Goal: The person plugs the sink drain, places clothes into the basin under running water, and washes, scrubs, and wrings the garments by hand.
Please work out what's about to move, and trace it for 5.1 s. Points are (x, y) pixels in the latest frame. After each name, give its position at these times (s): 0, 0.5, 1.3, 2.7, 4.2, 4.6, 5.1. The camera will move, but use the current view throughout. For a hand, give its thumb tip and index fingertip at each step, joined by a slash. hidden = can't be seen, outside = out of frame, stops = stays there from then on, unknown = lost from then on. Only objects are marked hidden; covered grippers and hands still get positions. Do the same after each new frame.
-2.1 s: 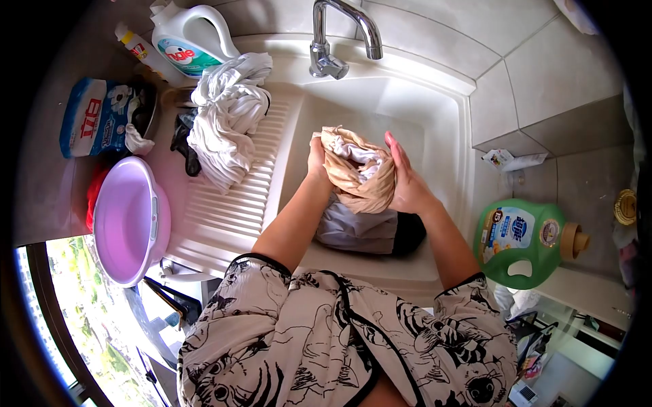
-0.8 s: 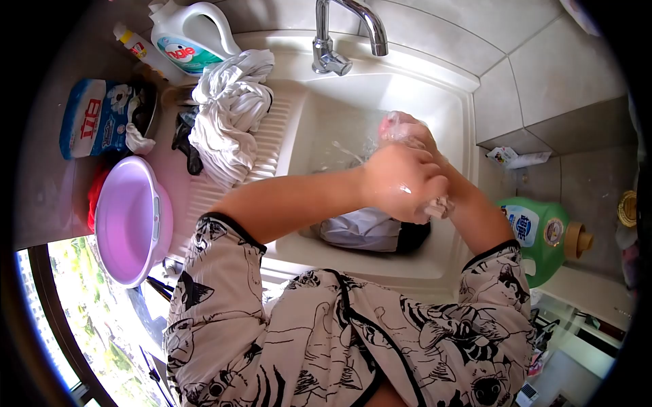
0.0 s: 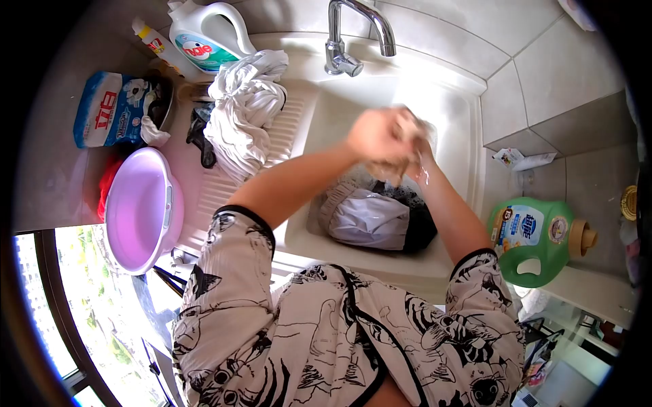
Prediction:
beige garment: (397, 148) (284, 73) (296, 74) (285, 70) stops
black garment: (405, 201) (405, 201) (405, 201) (390, 196) (406, 129) (384, 161) (413, 151)
gray garment: (365, 216) (365, 216) (360, 200) (363, 230) (361, 217) stops
left hand: (412, 147)/(412, 122) (270, 41)/(228, 35) (277, 47)/(277, 44) (360, 236)/(363, 214) (377, 102)/(372, 60) (369, 191)/(365, 146) (419, 148)/(422, 135)
right hand: (407, 120)/(392, 117) (404, 171)/(403, 162) (375, 213)/(379, 192) (401, 202)/(410, 178) (445, 122)/(455, 109) (370, 195)/(368, 181) (414, 156)/(389, 153)

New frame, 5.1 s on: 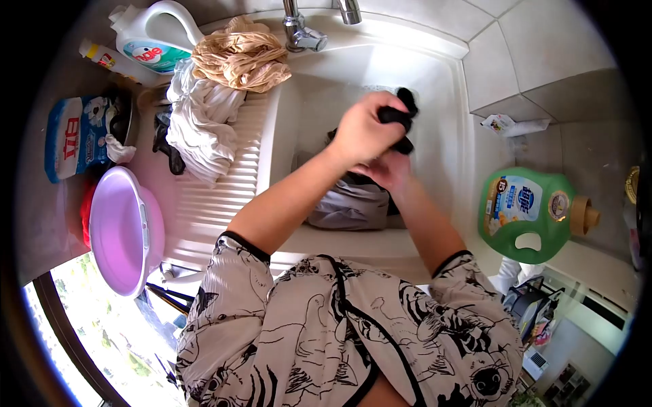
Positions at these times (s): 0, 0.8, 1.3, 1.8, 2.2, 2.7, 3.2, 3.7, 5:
black garment: (392, 127) (365, 136) (365, 124) (365, 120) (371, 124) (370, 123) (360, 123) (366, 123) (366, 122)
left hand: (398, 125)/(400, 109) (370, 159)/(353, 120) (354, 158)/(351, 124) (337, 119)/(340, 110) (402, 159)/(410, 151) (343, 118)/(354, 95) (346, 154)/(354, 124) (340, 135)/(344, 121) (336, 136)/(350, 109)
right hand: (394, 131)/(366, 130) (366, 123)/(373, 103) (363, 128)/(368, 111) (386, 119)/(395, 121) (405, 114)/(385, 109) (402, 114)/(395, 111) (364, 130)/(374, 110) (390, 121)/(396, 112) (397, 127)/(402, 112)

